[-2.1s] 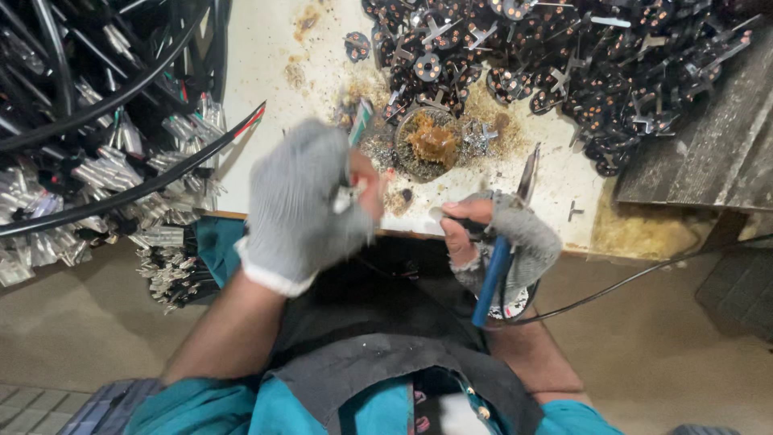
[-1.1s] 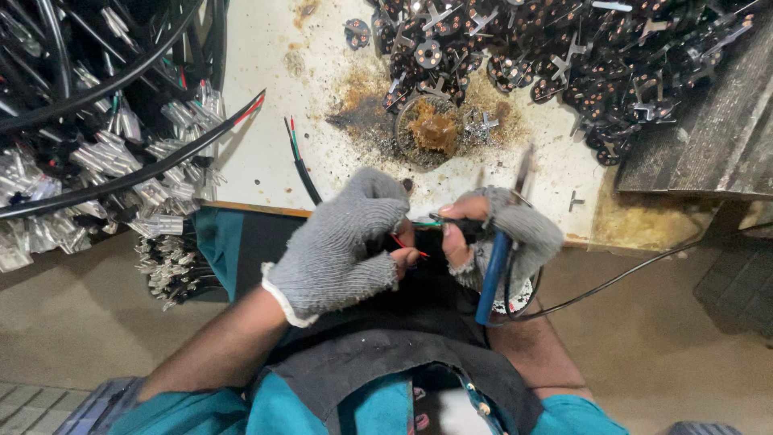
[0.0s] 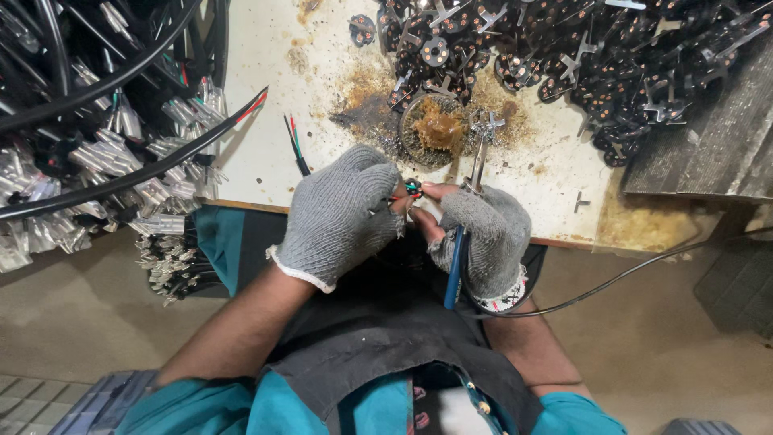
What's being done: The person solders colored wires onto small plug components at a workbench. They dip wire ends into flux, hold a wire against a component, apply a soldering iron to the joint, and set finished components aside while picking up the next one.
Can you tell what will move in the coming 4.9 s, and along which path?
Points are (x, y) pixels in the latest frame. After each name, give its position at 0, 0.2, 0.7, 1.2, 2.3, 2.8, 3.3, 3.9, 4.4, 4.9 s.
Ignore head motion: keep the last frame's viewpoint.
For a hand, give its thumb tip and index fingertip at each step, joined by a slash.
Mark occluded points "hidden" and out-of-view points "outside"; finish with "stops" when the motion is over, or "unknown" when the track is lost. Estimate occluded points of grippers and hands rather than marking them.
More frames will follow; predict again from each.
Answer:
blue-handled soldering iron: (464, 226) (464, 225) (479, 256) (463, 262) (460, 268) (456, 267) (456, 270) (495, 243) (571, 150) (499, 210)
left hand: (405, 208)/(392, 197) (409, 202)/(393, 192) (408, 198)/(395, 187) (402, 191)/(387, 184) (398, 196)/(386, 185) (396, 194)/(385, 185) (396, 195)/(385, 185) (396, 199)/(383, 188) (395, 192)/(381, 186) (392, 190)/(380, 185)
right hand: (416, 210)/(427, 189) (414, 212)/(426, 190) (434, 269)/(449, 217) (438, 245)/(444, 229) (433, 253)/(435, 234) (435, 252)/(432, 236) (433, 251)/(432, 235) (470, 237)/(486, 214) (528, 121)/(576, 105) (479, 185)/(470, 179)

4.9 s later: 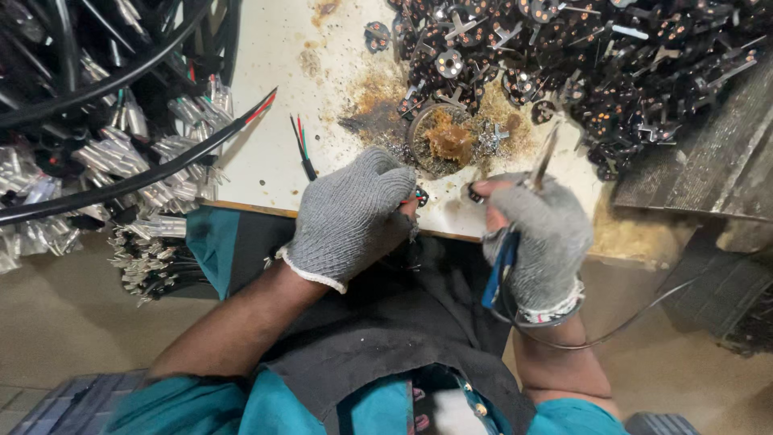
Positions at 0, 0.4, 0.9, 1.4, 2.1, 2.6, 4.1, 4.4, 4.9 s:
blue-handled soldering iron: (517, 222) (520, 231) (486, 228) (462, 252) (516, 251) (514, 251) (529, 289) (483, 291) (471, 324)
black cable with round plug attached: (415, 196) (419, 199) (417, 199) (417, 201) (433, 240) hidden hidden hidden hidden
black cable with red, green and black wires: (306, 161) (306, 161) (306, 161) (306, 161) (306, 161) hidden (388, 259) (380, 281) (397, 256)
round black plug component: (475, 193) (466, 204) (459, 193) (446, 193) stops
left hand: (411, 199)/(401, 194) (417, 202)/(405, 197) (411, 200)/(402, 195) (411, 205)/(400, 202) (387, 270)/(385, 212) (510, 175)/(526, 120) (340, 300)/(346, 272) (390, 314)/(408, 262) (388, 290)/(397, 266)
right hand: (498, 197)/(490, 191) (475, 209)/(483, 202) (457, 211)/(465, 196) (444, 231)/(447, 216) (480, 205)/(461, 215) (488, 227)/(490, 213) (446, 278)/(449, 265) (413, 291)/(415, 281) (420, 288)/(427, 279)

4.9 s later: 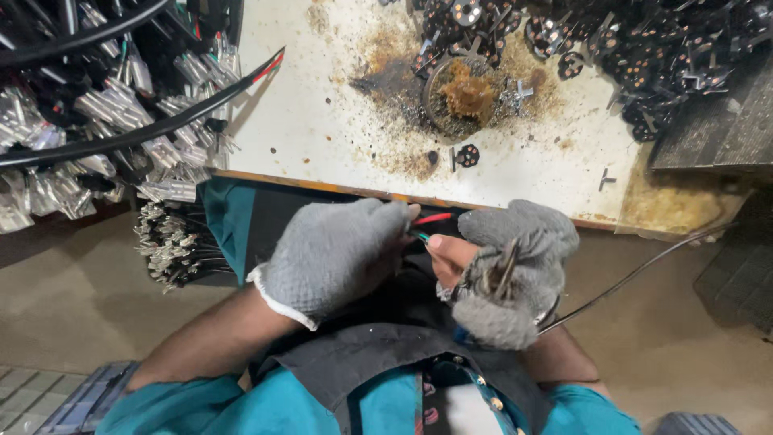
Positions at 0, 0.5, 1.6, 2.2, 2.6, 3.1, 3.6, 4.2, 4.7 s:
blue-handled soldering iron: (493, 290) (531, 248) (531, 218) (531, 233) (535, 172) (521, 168) (588, 172) (526, 229) (500, 236)
black cable with red, green and black wires: (413, 227) (410, 227) (416, 212) (418, 221) (389, 104) (403, 101) (433, 176) (444, 171) (449, 166)
round black plug component: (467, 156) (467, 156) (467, 156) (467, 156) (468, 153) (461, 159) (450, 167) stops
left hand: (402, 249)/(411, 223) (424, 246)/(414, 242) (427, 224)/(415, 205) (437, 228)/(430, 211) (432, 99)/(407, 93) (443, 85)/(423, 60) (444, 181)/(430, 162) (450, 171)/(443, 152) (445, 167)/(437, 150)
right hand: (436, 253)/(445, 244) (451, 230)/(466, 226) (455, 218)/(461, 211) (465, 213)/(473, 204) (492, 138)/(499, 117) (473, 150)/(484, 124) (558, 177)/(531, 149) (493, 206)/(500, 197) (470, 215)/(484, 217)

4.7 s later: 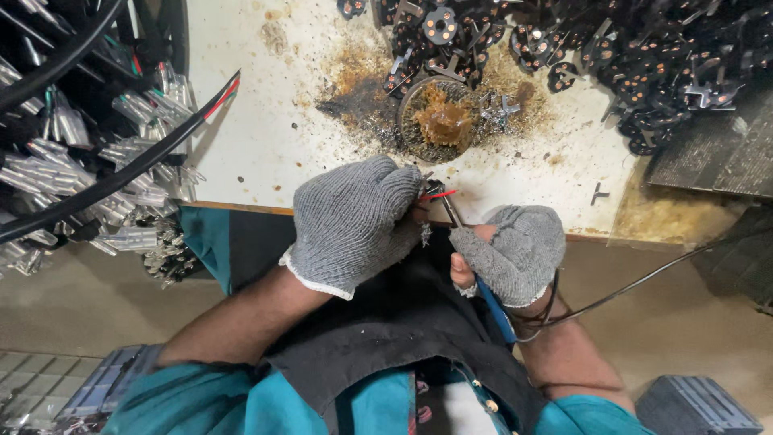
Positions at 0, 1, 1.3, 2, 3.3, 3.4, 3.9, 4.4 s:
blue-handled soldering iron: (479, 272) (476, 273) (464, 272) (503, 258) (532, 262) (536, 261) (518, 252) (521, 244)
black cable with red, green and black wires: (428, 193) (418, 194) (420, 194) (418, 196) (397, 217) (398, 232) (417, 236) (415, 239)
round black plug component: (435, 187) (427, 188) (428, 188) (427, 189) (417, 196) (414, 212) (425, 198) (421, 189)
left hand: (415, 214)/(404, 201) (410, 216)/(397, 200) (410, 215)/(396, 200) (411, 212)/(395, 199) (401, 247)/(398, 215) (394, 251)/(393, 235) (411, 259)/(407, 247) (416, 267)/(409, 244)
right hand: (449, 248)/(464, 251) (452, 245)/(460, 238) (445, 247)/(452, 266) (465, 241)/(485, 231) (457, 237)/(465, 222) (459, 255)/(468, 240) (438, 241)/(453, 234) (441, 243)/(453, 233)

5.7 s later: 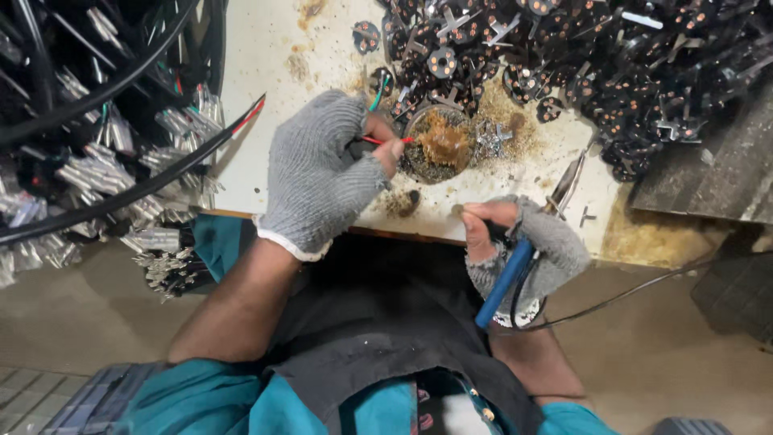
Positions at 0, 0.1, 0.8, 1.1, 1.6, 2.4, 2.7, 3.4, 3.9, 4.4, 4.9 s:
blue-handled soldering iron: (528, 244) (535, 237) (533, 231) (521, 238) (520, 243) (506, 257) (471, 244) (471, 242) (485, 275) (466, 286) (452, 284)
black cable with red, green and black wires: (365, 139) (369, 133) (374, 129) (370, 137) (370, 143) (409, 258) (405, 221) (414, 215) (410, 214) (409, 207) (406, 205)
round black plug component: (382, 81) (388, 71) (389, 68) (380, 78) (382, 81) (440, 233) (419, 214) (422, 209) (420, 212) (417, 207) (413, 205)
left hand: (398, 152)/(380, 148) (401, 148)/(383, 144) (405, 140)/(388, 136) (401, 147)/(383, 143) (401, 153)/(383, 145) (408, 300)/(399, 281) (397, 252)/(394, 229) (408, 237)/(405, 215) (407, 221)/(401, 213) (407, 219)/(401, 205) (402, 234)/(401, 199)
right hand: (472, 217)/(481, 215) (472, 205)/(480, 204) (473, 203)/(481, 200) (462, 210)/(469, 210) (458, 218)/(469, 216) (441, 239)/(448, 221) (432, 228)/(432, 208) (451, 218)/(436, 212) (436, 297)/(455, 233) (435, 274)/(445, 261) (428, 265)/(440, 286)

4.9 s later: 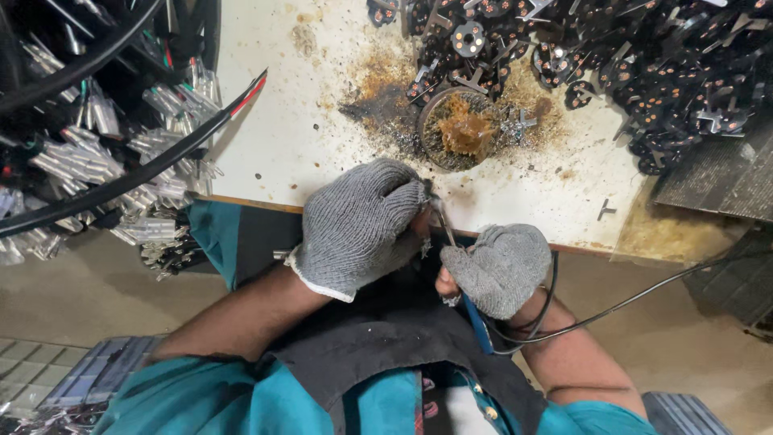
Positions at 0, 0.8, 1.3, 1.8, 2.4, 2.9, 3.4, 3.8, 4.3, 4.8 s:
blue-handled soldering iron: (465, 280) (466, 281) (468, 284) (566, 279) (639, 177) (514, 228) (492, 281) (491, 258) (509, 271) (549, 286)
black cable with red, green and black wires: (425, 202) (424, 202) (426, 210) (427, 214) (421, 222) (425, 227) (424, 227) (421, 221) (426, 228) (411, 253)
round black plug component: (434, 202) (432, 202) (435, 209) (436, 214) (431, 224) (435, 226) (433, 227) (429, 221) (440, 230) (472, 253)
round black plug component: (579, 94) (579, 94) (579, 94) (579, 94) (573, 117) (481, 179) (474, 201) (462, 185) (469, 197) (469, 197)
left hand: (420, 232)/(421, 195) (420, 222)/(418, 198) (423, 222)/(420, 201) (423, 226)/(417, 209) (423, 231)/(414, 220) (425, 235)/(417, 225) (423, 231)/(414, 221) (416, 246)/(410, 224) (426, 240)/(418, 224) (385, 274)/(391, 223)
right hand: (441, 260)/(452, 281) (441, 263)/(453, 286) (439, 267)/(456, 294) (525, 273)/(532, 238) (592, 127)/(651, 109) (488, 204)/(501, 194) (460, 258)/(447, 246) (454, 217)/(459, 207) (432, 261)/(458, 215) (458, 267)/(484, 230)

